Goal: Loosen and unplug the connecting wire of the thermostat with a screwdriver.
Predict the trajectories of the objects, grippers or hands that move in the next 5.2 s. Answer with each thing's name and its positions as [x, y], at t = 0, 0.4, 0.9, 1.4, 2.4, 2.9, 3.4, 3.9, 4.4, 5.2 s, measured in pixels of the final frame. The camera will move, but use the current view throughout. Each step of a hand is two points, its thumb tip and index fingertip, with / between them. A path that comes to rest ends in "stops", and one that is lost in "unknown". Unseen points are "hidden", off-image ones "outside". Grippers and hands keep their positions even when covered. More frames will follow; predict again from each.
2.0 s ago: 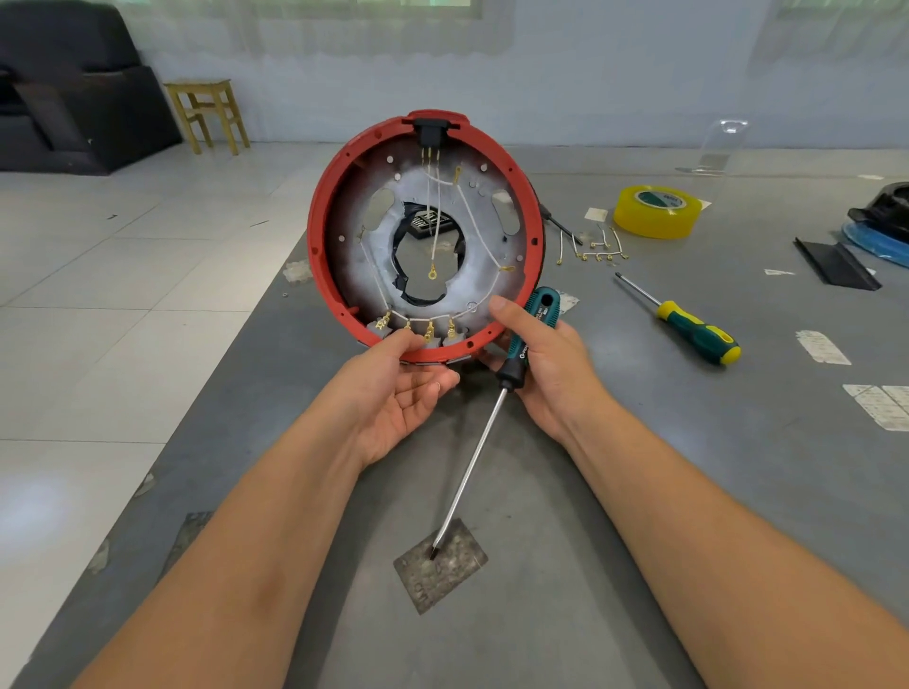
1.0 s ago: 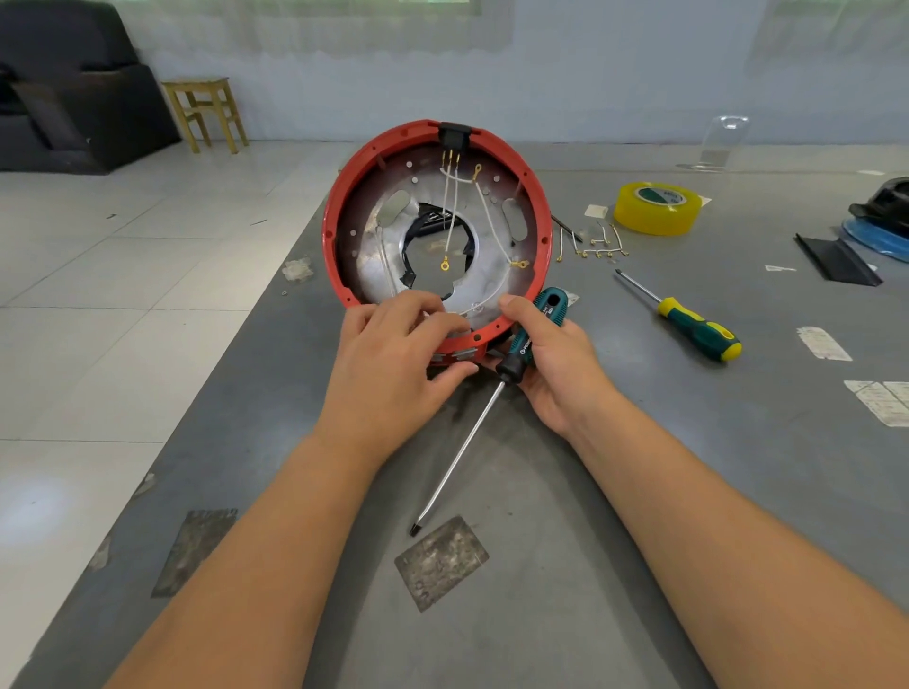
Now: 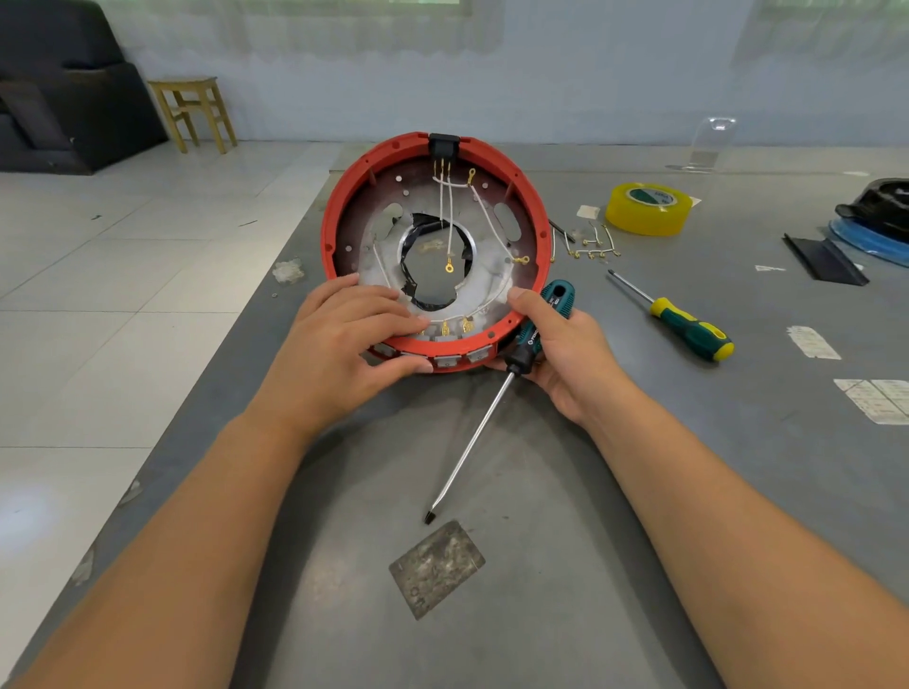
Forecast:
round red and black appliance base: [436, 251] [441, 256] [460, 235] [455, 242] [434, 244] [409, 230] [391, 227] stops
teal and black screwdriver: [511, 374] [520, 373] [533, 367] [530, 362] [516, 367] [541, 356] [579, 303] [563, 303] [571, 302] [543, 312]
white wire with brass terminals: [516, 260] [520, 261] [546, 252] [540, 250] [520, 246] [498, 256] [479, 252] [485, 257] stops
left hand: [428, 358]/[419, 322] [402, 355]/[392, 308] [390, 310]/[307, 246] [409, 317]/[418, 327] [409, 344]/[422, 329] [390, 347]/[391, 326] [374, 342]/[374, 322] [379, 340]/[370, 313] stops
right hand: [506, 297]/[508, 308] [515, 295]/[513, 310] [534, 282]/[524, 301] [539, 281]/[528, 301] [533, 284]/[523, 304] [608, 265]/[566, 311] [638, 281]/[630, 290] [610, 296]/[608, 285] [618, 298]/[614, 285] [580, 295]/[603, 282]

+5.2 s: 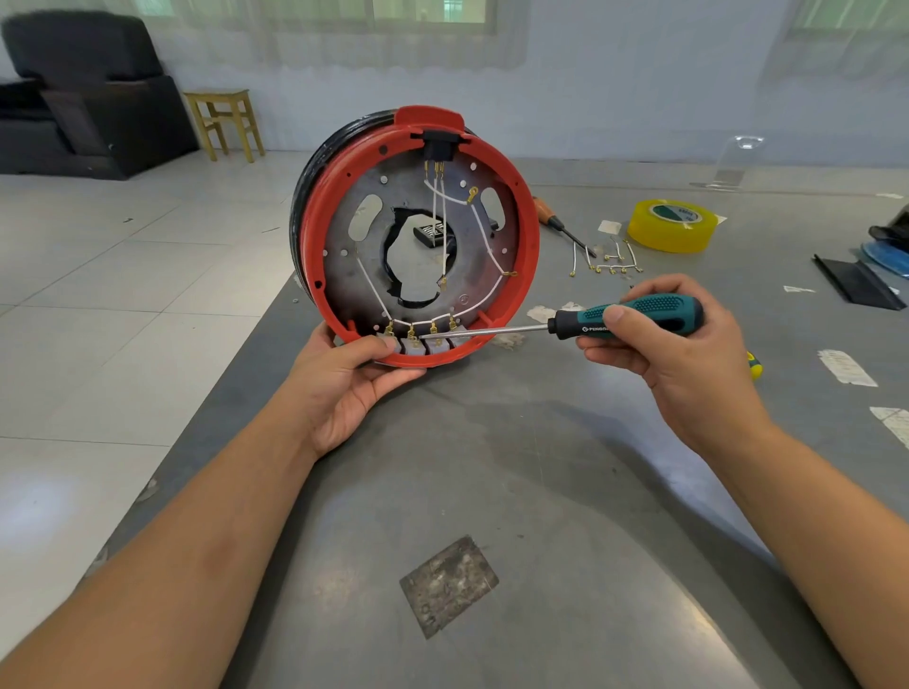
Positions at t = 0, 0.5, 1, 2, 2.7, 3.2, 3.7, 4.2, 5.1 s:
round red and black appliance base: [416, 239] [411, 235] [414, 236] [411, 234] [409, 234] [404, 233] [417, 237] [386, 229] [364, 230]
teal and black screwdriver: [565, 325] [561, 331] [557, 334] [559, 339] [565, 337] [554, 341] [551, 372] [534, 381] [516, 377]
white wire with brass terminals: [504, 274] [500, 268] [503, 271] [499, 266] [498, 263] [494, 264] [504, 280] [480, 254] [455, 229]
left hand: [397, 355]/[387, 319] [398, 354]/[386, 318] [398, 353]/[390, 317] [396, 351]/[387, 318] [397, 353]/[387, 320] [395, 353]/[378, 314] [399, 358]/[372, 312] [387, 349]/[367, 315] [378, 337]/[370, 320]
right hand: [605, 310]/[629, 297] [605, 320]/[614, 312] [607, 322]/[603, 321] [609, 339]/[603, 323] [612, 339]/[614, 327] [594, 344]/[599, 329] [590, 384]/[563, 365] [568, 399]/[536, 369] [548, 390]/[521, 371]

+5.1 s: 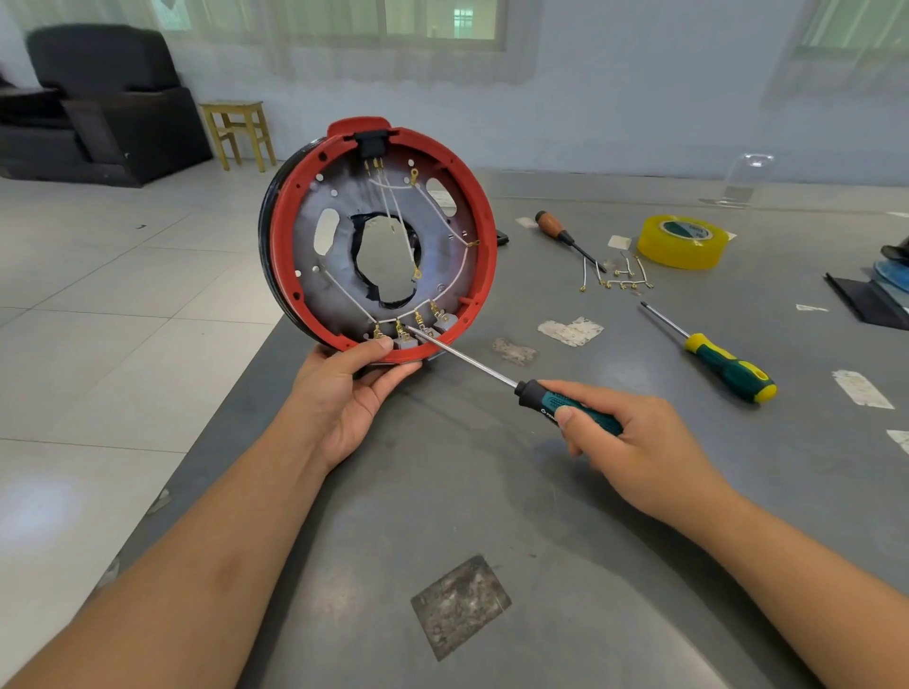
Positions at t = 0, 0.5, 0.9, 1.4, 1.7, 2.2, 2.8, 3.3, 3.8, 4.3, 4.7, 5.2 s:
round red and black appliance base: [379, 244] [396, 243] [379, 241] [386, 242] [392, 240] [402, 239] [416, 239] [412, 238] [407, 235] [397, 236] [409, 239] [407, 238]
teal and black screwdriver: [530, 393] [548, 392] [532, 393] [541, 391] [545, 388] [553, 386] [557, 387] [552, 388] [549, 387] [541, 386] [546, 378] [553, 389]
white wire with brass terminals: [469, 244] [485, 260] [465, 243] [473, 247] [480, 253] [491, 260] [504, 271] [500, 268] [494, 260] [483, 249] [496, 261] [496, 263]
right hand: [561, 407]/[535, 388] [582, 410]/[553, 387] [562, 416]/[534, 382] [574, 416]/[547, 377] [580, 409]/[552, 375] [592, 391]/[563, 371] [595, 395]/[563, 374] [584, 403]/[559, 377] [584, 409]/[558, 372] [582, 412]/[556, 369] [580, 406]/[558, 361] [595, 409]/[565, 374]

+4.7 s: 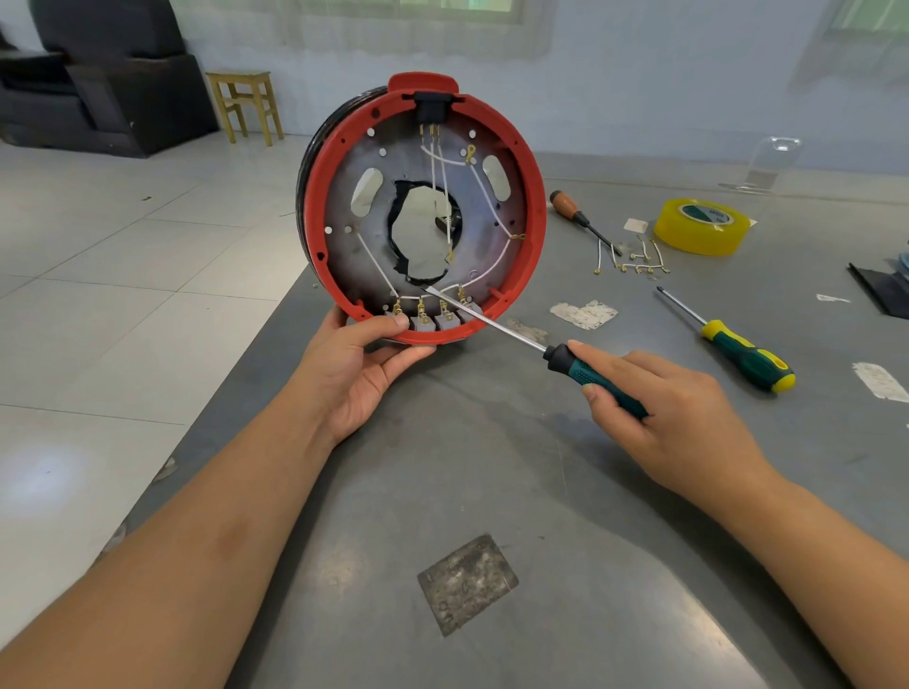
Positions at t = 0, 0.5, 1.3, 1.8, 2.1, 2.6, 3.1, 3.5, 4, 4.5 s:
round red and black appliance base: [422, 212] [420, 210] [428, 210] [413, 208] [423, 210] [410, 213] [427, 221] [426, 223] [413, 221] [399, 220]
teal and black screwdriver: [560, 359] [567, 371] [571, 371] [559, 371] [544, 371] [565, 361] [552, 378] [552, 382] [548, 385] [540, 384]
white wire with brass terminals: [511, 237] [511, 240] [517, 250] [504, 233] [506, 239] [498, 235] [513, 253] [511, 255] [505, 252] [493, 235]
left hand: [409, 331]/[394, 300] [408, 334]/[389, 298] [410, 335]/[388, 290] [405, 329]/[388, 296] [409, 331]/[392, 299] [406, 329]/[385, 300] [397, 304]/[377, 294] [391, 327]/[383, 318] [383, 339]/[377, 319] [381, 332]/[381, 318]
right hand: [594, 388]/[573, 342] [610, 392]/[580, 355] [604, 385]/[581, 363] [596, 395]/[570, 358] [580, 395]/[557, 356] [602, 382]/[578, 350] [589, 398]/[558, 368] [592, 392]/[559, 374] [585, 387]/[555, 381] [577, 403]/[545, 367]

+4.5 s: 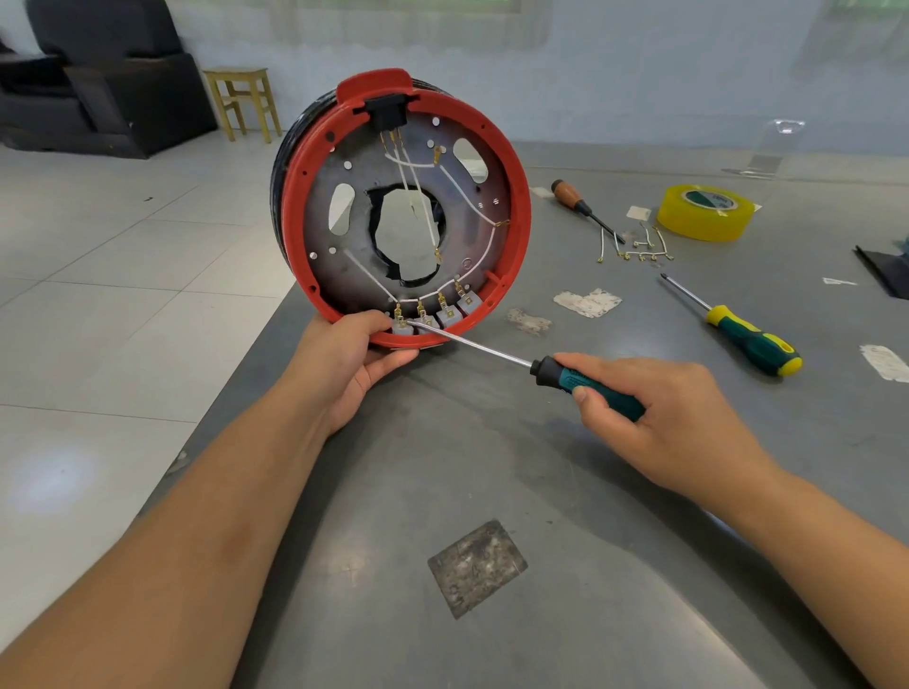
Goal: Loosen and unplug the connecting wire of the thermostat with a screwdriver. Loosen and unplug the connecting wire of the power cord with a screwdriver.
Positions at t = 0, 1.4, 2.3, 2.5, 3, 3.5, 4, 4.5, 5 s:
round red and black appliance base: [402, 212] [393, 209] [397, 212] [406, 212] [437, 218] [478, 232] [477, 360] [476, 383] [472, 384]
teal and black screwdriver: [545, 371] [547, 370] [671, 326] [674, 327] [666, 337] stops
white wire with brass terminals: [496, 224] [473, 243] [469, 238] [480, 244] [508, 255] [544, 231] [526, 324] [532, 340] [525, 315]
left hand: [386, 324]/[385, 310] [385, 322]/[387, 311] [386, 291]/[381, 301] [390, 285]/[383, 300] [408, 281]/[383, 293] [440, 275]/[428, 306] [373, 269]/[392, 265] [396, 294]/[413, 283] [402, 316]/[435, 293]
right hand: [583, 389]/[550, 354] [585, 392]/[559, 350] [676, 351]/[684, 326] [673, 348]/[683, 331] [637, 356]/[665, 319] [530, 292]/[554, 285] [572, 297]/[561, 330] [563, 294]/[573, 285] [521, 350]/[527, 363]

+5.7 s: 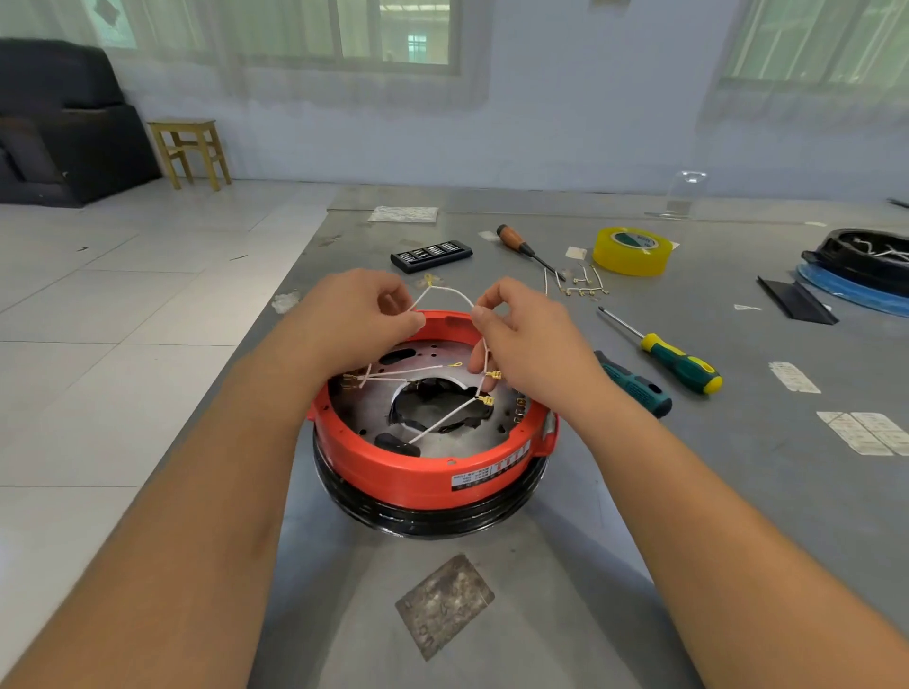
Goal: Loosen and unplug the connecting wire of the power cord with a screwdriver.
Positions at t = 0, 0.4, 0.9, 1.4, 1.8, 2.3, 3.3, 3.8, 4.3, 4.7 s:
round red and black appliance base: [432, 416] [432, 416] [432, 416] [432, 416] [432, 416] [432, 416] [432, 416] [432, 416] [422, 432] [426, 390]
white wire with brass terminals: [473, 305] [468, 315] [462, 321] [470, 320] [522, 298] [499, 323] [470, 320] [467, 320] [462, 321] [469, 271]
left hand: [420, 315]/[409, 320] [415, 312]/[408, 295] [432, 421]/[441, 412] [461, 374]/[462, 365] [431, 319]/[428, 304] [408, 333]/[412, 337] [384, 325]/[378, 311] [391, 324]/[375, 311] [369, 349]/[388, 351] [356, 328]/[363, 332]
right hand: [478, 309]/[476, 320] [468, 321]/[469, 326] [459, 327]/[464, 333] [474, 312]/[486, 317] [546, 287]/[548, 281] [526, 323]/[520, 316] [534, 379]/[511, 360] [522, 376]/[499, 352] [524, 365]/[517, 357] [548, 323]/[530, 321]

